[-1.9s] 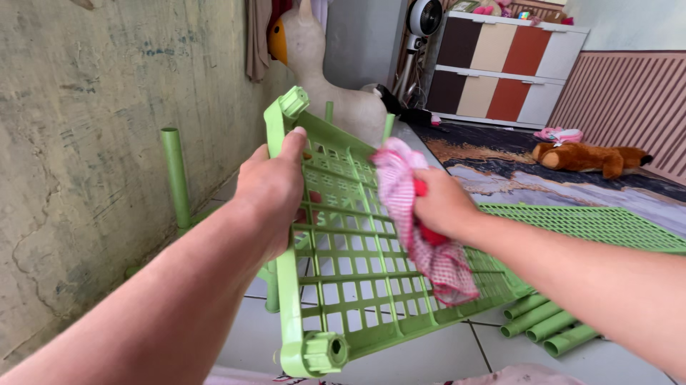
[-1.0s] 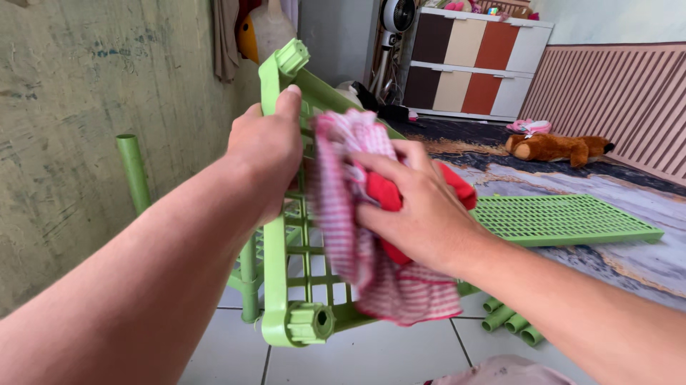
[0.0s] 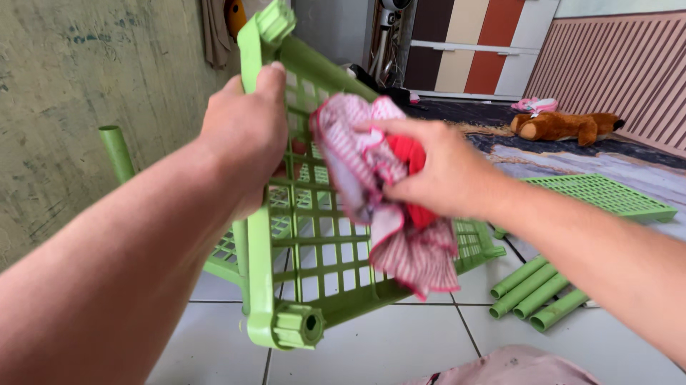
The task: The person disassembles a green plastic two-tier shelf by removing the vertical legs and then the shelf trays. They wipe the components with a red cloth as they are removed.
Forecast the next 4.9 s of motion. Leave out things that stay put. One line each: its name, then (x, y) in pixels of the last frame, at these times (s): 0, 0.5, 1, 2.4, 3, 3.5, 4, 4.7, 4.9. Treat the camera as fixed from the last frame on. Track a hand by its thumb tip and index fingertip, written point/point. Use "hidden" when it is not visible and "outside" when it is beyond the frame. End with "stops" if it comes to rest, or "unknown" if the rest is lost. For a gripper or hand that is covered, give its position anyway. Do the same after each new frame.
green plastic lattice tray: (332, 214) (332, 184) (324, 183) (346, 214) (388, 201) (464, 189) (558, 180) (533, 215) (519, 227)
red and pink checked cloth: (386, 192) (461, 195) (465, 233) (403, 209) (467, 248) (608, 370) stops
stained green lattice tray with legs: (263, 225) (263, 225) (263, 225) (263, 225) (263, 225) (263, 225) (263, 225) (285, 202) (283, 205)
green plastic tube leg: (241, 244) (241, 244) (241, 244) (241, 244) (241, 244) (241, 244) (241, 244) (264, 221) (315, 224)
left hand: (276, 61)/(284, 89) (253, 45)/(264, 80) (193, 46)/(212, 81) (331, 69)/(316, 84) (352, 61)/(332, 87) (504, 53)/(419, 57) (607, 237)/(555, 146) (273, 190)/(255, 182) (329, 195)/(310, 185)
right hand: (389, 195)/(365, 130) (458, 179)/(456, 164) (461, 228)/(469, 223) (398, 196)/(411, 148) (471, 220)/(461, 190) (533, 218)/(489, 236) (590, 134)/(570, 137) (573, 183)/(555, 205) (521, 218)/(539, 233)

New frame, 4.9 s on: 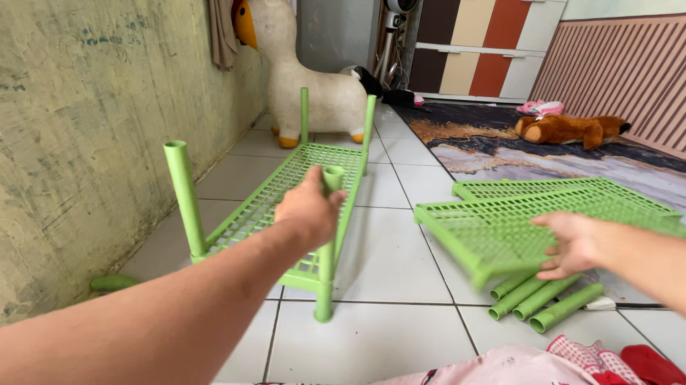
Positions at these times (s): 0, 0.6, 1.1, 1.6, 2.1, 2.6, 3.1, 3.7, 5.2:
green plastic lattice tray: (531, 230) (535, 267) stops
stained green lattice tray with legs: (300, 203) (326, 221) (318, 201) (321, 197) (332, 202) (329, 170) (346, 174) (355, 178) (353, 179)
green plastic tube leg: (329, 222) (392, 234) (410, 159) (413, 132) (435, 139) (440, 87) (448, 72) (461, 83) (458, 76)
green plastic tube leg: (185, 199) (185, 199) (209, 129) (211, 114) (232, 112) (245, 59) (269, 50) (269, 75) (273, 65)
left hand: (343, 195)/(325, 185) (332, 250)/(318, 258) (340, 228)/(332, 250) (360, 215)/(354, 228) (374, 222)/(353, 236) (381, 174)/(372, 183) (374, 156)/(336, 177) (394, 169)/(371, 185) (398, 160)/(395, 163)
right hand: (532, 222)/(550, 238) (362, 227)/(371, 256) (372, 160)/(387, 188) (374, 158)/(404, 163) (400, 152)/(411, 186) (392, 106)/(432, 126) (410, 70)/(415, 111) (410, 110)/(451, 125) (419, 82)/(433, 116)

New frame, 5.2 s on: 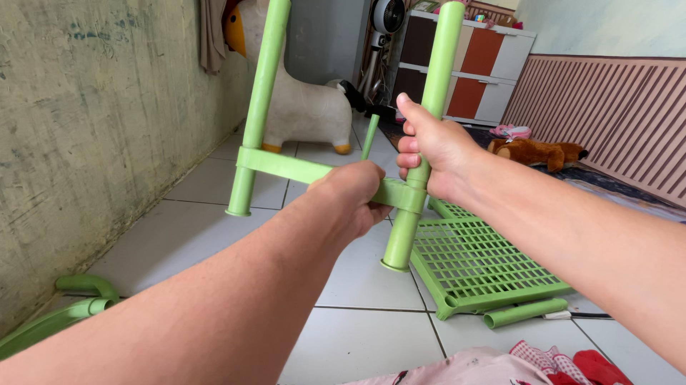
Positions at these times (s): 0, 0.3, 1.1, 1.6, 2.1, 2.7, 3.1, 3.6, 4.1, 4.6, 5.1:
red and pink checked cloth: (568, 364) (568, 364) (568, 364) (568, 364) (568, 364) (514, 275) (444, 209) (459, 147) (438, 190) (434, 201) (418, 217)
stained green lattice tray with legs: (338, 178) (329, 177) (335, 231) (368, 263) stops
green plastic tube leg: (434, 94) (426, 104) (405, 168) (392, 199) (386, 181) (419, 181) (409, 174) (414, 180) (412, 169) (425, 147) (406, 114)
green plastic tube leg: (266, 73) (257, 73) (226, 182) (238, 192) stops
left hand: (379, 168)/(376, 171) (370, 168)/(371, 173) (319, 262)/(322, 280) (396, 171)/(395, 196) (356, 160)/(379, 174) (395, 170)/(407, 178) (409, 168)/(421, 161) (411, 163)/(416, 161) (414, 169)/(413, 158) (412, 153)/(414, 137) (404, 117)/(419, 138)
right hand: (401, 98)/(412, 129) (403, 81)/(427, 125) (409, 145)/(384, 174) (384, 186)/(367, 222) (542, 314)/(542, 322) (538, 236)/(531, 245) (416, 165)/(412, 151) (450, 94)/(441, 111) (432, 121)/(422, 151) (438, 123)/(410, 155) (406, 150)/(390, 168)

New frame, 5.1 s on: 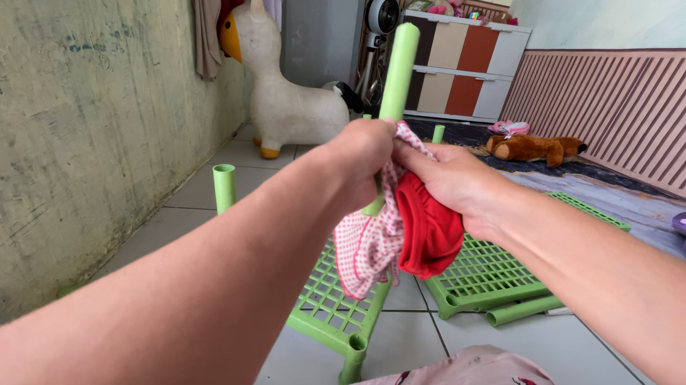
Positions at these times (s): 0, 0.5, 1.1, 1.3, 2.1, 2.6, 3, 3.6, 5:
red and pink checked cloth: (399, 219) (388, 284) (540, 342) stops
stained green lattice tray with legs: (338, 280) (338, 280) (338, 280) (338, 280) (343, 242) (336, 232) (311, 224) (290, 209) (320, 204)
green plastic tube leg: (390, 118) (353, 72) (358, 159) (360, 187) (488, 308) stops
green plastic tube leg: (225, 190) (225, 190) (225, 190) (225, 190) (219, 227) (210, 232) (250, 209) (322, 178) (425, 159)
left hand: (394, 118)/(410, 138) (360, 70)/(373, 86) (380, 172)/(379, 181) (377, 190)/(366, 196) (237, 212)/(220, 201) (250, 209)/(224, 195) (361, 161)/(315, 156) (380, 288)/(300, 217) (406, 251)/(300, 218)
right hand: (396, 151)/(381, 169) (374, 233)/(374, 247) (443, 209)/(432, 208) (396, 226)/(391, 235) (422, 303)/(425, 307) (390, 311)/(390, 316) (392, 256)/(392, 229) (349, 156)/(360, 177) (387, 159)/(396, 173)

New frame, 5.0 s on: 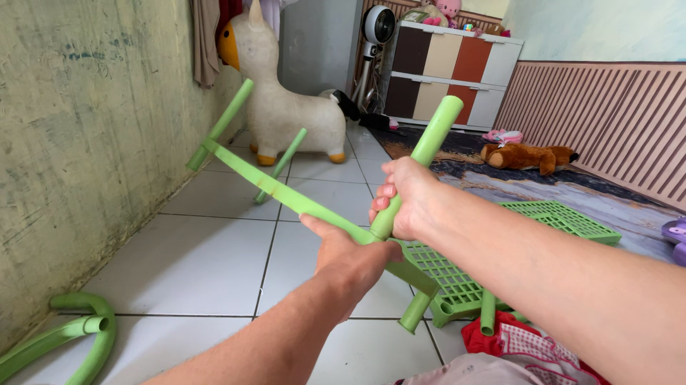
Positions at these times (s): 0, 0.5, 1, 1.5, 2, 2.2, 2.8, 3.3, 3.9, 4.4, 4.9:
red and pink checked cloth: (525, 344) (525, 344) (525, 344) (525, 344) (525, 344) (525, 344) (514, 258) (431, 219) (399, 229) (419, 246) (523, 309)
stained green lattice tray with legs: (316, 209) (324, 203) (327, 213) (316, 248) (321, 237) stops
green plastic tube leg: (416, 168) (384, 139) (402, 153) (386, 171) (397, 205) (384, 196) (404, 187) (406, 179) (380, 167) (388, 167) (356, 156)
left hand: (400, 256)/(296, 223) (392, 239)/(310, 214) (384, 250)/(304, 221) (335, 297)/(320, 294) (382, 211)/(400, 240) (372, 211)/(393, 233) (388, 202)/(409, 219) (400, 186)/(414, 199) (379, 184)/(380, 184) (395, 202)/(388, 201) (359, 192)/(367, 195)
right hand: (382, 166)/(391, 179) (355, 127)/(366, 153) (385, 115)/(390, 145) (374, 158)/(360, 181) (420, 189)/(411, 212) (478, 272)/(490, 260) (525, 205)/(516, 210) (417, 143)/(433, 135) (399, 153)/(388, 165) (404, 171)/(400, 181) (479, 255)/(464, 223)

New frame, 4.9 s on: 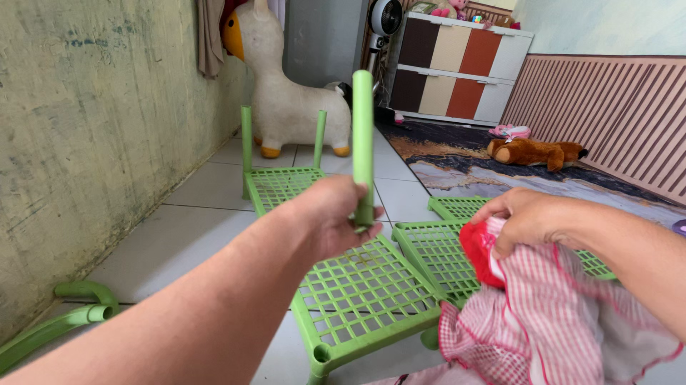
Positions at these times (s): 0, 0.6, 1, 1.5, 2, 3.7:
red and pink checked cloth: (531, 305) (498, 319) stops
stained green lattice tray with legs: (338, 257) (338, 257) (323, 231) (296, 223) (304, 159) (249, 104)
green plastic tube leg: (363, 150) (448, 218) (455, 282) stops
left hand: (365, 187)/(373, 190) (345, 289)/(336, 289) (335, 296)/(341, 306) (312, 238)/(310, 237) (331, 210)/(307, 183) (356, 173)/(294, 143)
right hand: (486, 251)/(470, 219) (440, 232)/(446, 235) (400, 294)/(413, 338) (393, 300)/(385, 301) (373, 237)/(368, 269) unknown

